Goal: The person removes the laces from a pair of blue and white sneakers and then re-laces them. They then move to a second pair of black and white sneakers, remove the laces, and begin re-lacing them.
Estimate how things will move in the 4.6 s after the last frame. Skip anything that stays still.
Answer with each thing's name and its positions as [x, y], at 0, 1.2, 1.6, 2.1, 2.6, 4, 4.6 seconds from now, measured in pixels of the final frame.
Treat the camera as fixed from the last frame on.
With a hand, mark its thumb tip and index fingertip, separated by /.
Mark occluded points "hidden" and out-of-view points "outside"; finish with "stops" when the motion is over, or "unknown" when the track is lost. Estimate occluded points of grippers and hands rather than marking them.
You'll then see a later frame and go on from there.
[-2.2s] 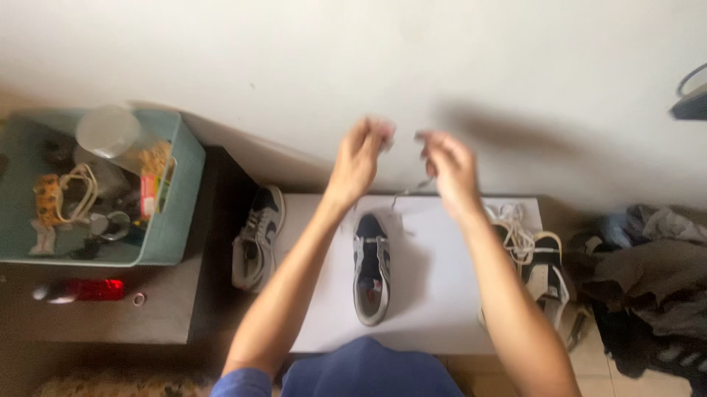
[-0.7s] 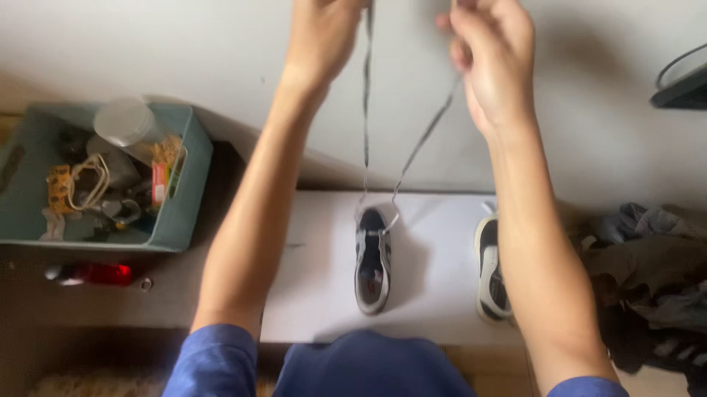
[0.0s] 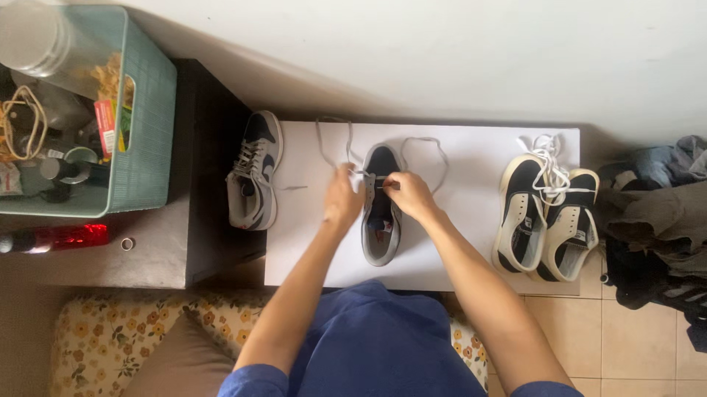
grey shoelace: [376, 176] [375, 178] [379, 181] [378, 188] stops
left hand: [361, 183]/[353, 170] [368, 189]/[371, 187] [366, 188]/[366, 188] [302, 276]/[300, 279] [301, 273]/[298, 263] [355, 197]/[348, 208] [370, 175]/[371, 178]
right hand: [387, 188]/[388, 186] [381, 185]/[381, 184] [385, 190]/[390, 175] [396, 196]/[403, 199] [395, 195]/[405, 196] [392, 199]/[404, 189] [397, 196]/[397, 185]

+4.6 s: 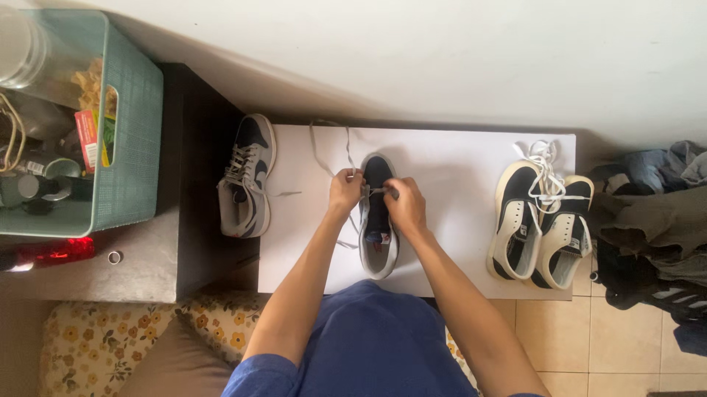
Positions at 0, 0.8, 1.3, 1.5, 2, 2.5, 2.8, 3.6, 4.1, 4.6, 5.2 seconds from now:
grey shoelace: [367, 191] [368, 192] [372, 197] [377, 201] [383, 196] [382, 197] [390, 191] [392, 198] stops
left hand: [360, 174]/[361, 176] [336, 155]/[346, 160] [281, 61]/[306, 74] outside/[266, 6] [377, 189]/[380, 189] [383, 216]/[376, 207] [388, 193]/[385, 188] [389, 206]/[388, 202] stops
right hand: [388, 197]/[388, 186] [393, 202]/[400, 191] [393, 203]/[405, 189] [392, 204]/[404, 192] [397, 210]/[401, 194] [398, 212]/[401, 195] [396, 213]/[400, 196] [400, 212]/[404, 197] [404, 212]/[401, 202] stops

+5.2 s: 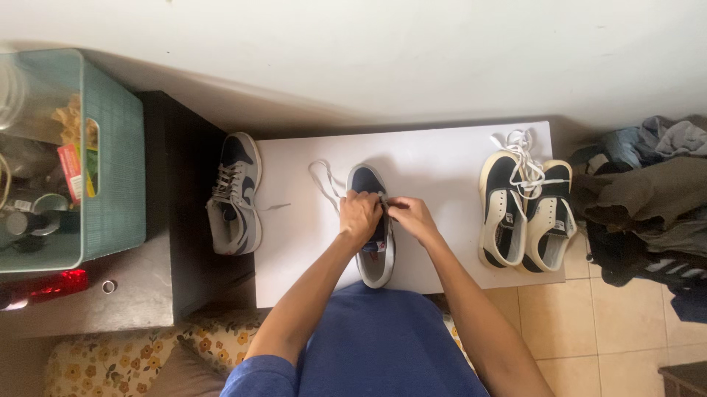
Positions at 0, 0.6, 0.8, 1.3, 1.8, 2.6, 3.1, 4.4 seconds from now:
grey shoelace: [380, 198] [371, 201] [370, 202] [362, 198] [370, 202] [372, 205] [366, 204] [360, 196]
left hand: [379, 206]/[376, 204] [365, 215]/[353, 186] [358, 215]/[333, 184] [357, 215]/[327, 195] [354, 213]/[329, 198] [354, 212]/[341, 202] [304, 197]/[303, 216] [337, 177]/[322, 171]
right hand: [390, 210]/[387, 202] [412, 206]/[411, 205] [450, 244]/[451, 242] [385, 207]/[388, 204] [447, 238]/[449, 237] [426, 228]/[428, 227] [453, 211]/[450, 220] [372, 191]/[366, 188]

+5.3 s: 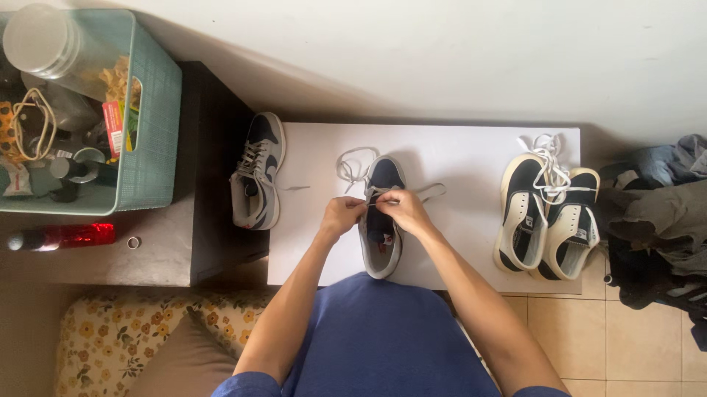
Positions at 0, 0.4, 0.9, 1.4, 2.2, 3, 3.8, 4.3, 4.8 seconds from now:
grey shoelace: [373, 193] [373, 192] [373, 192] [379, 200] [380, 195] [375, 198] [376, 210] [388, 201] [384, 202]
left hand: [364, 206]/[363, 205] [365, 207]/[364, 205] [365, 205]/[366, 204] [306, 258]/[305, 258] [366, 210]/[365, 209] [359, 192]/[351, 201] outside/[330, 4] [390, 187]/[391, 188] [383, 205]/[381, 205]
right hand: [379, 206]/[379, 203] [378, 205]/[379, 205] [376, 204]/[376, 202] [394, 213]/[406, 212] [395, 208]/[404, 206] [393, 210]/[400, 207] [395, 213]/[402, 209] [398, 216]/[400, 210] [404, 213]/[401, 208]

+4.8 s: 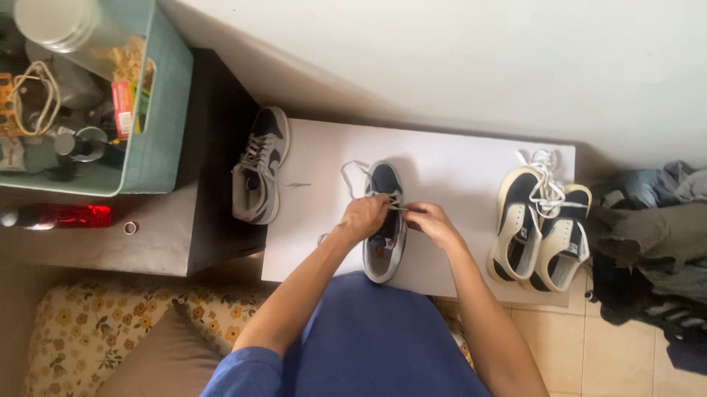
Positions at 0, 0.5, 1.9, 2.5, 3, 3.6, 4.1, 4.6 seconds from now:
navy and grey sneaker: [383, 223] [382, 225] [386, 226] [385, 226] [381, 221] [376, 206] stops
grey shoelace: [387, 202] [382, 199] [390, 201] [393, 202] [385, 200] [378, 185] stops
left hand: [386, 205]/[383, 205] [395, 212]/[391, 211] [394, 211]/[387, 212] [391, 217]/[392, 200] [370, 211]/[349, 175] [366, 201]/[337, 170] [366, 200]/[356, 190] [364, 196]/[356, 191]
right hand: [405, 213]/[402, 209] [404, 214]/[401, 211] [405, 216]/[401, 213] [410, 211]/[407, 212] [463, 230]/[473, 223] [415, 211]/[414, 209] [404, 202]/[408, 187] [430, 222]/[430, 222]

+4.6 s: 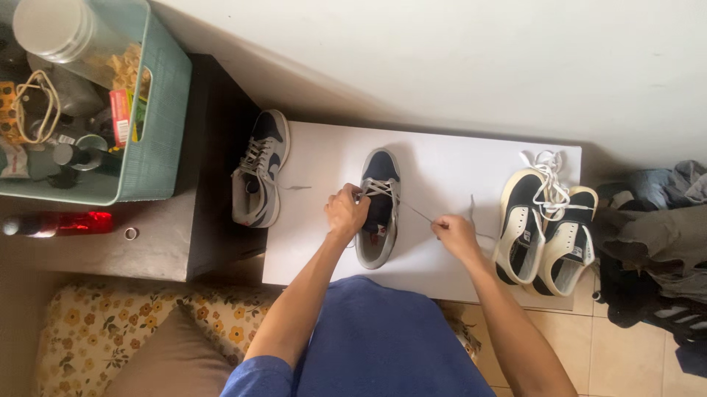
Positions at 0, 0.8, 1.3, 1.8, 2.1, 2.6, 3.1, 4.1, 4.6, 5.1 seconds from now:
grey shoelace: [382, 189] [383, 192] [389, 199] [375, 188] [376, 187] [378, 188] [377, 188] [379, 195] [377, 195] [374, 202]
left hand: [365, 199]/[358, 193] [250, 157]/[257, 173] [265, 38]/[273, 75] [368, 193]/[353, 179] [367, 204]/[365, 196] [362, 205]/[362, 200] [363, 204]/[364, 201] [281, 278]/[280, 280] [364, 209]/[361, 201] [343, 255]/[340, 253]
right hand: [432, 226]/[432, 226] [635, 205]/[620, 219] [608, 88]/[607, 85] [383, 194]/[382, 191] [379, 199]/[379, 198] [377, 200]/[377, 198] [376, 200]/[375, 198] [395, 213]/[405, 213] stops

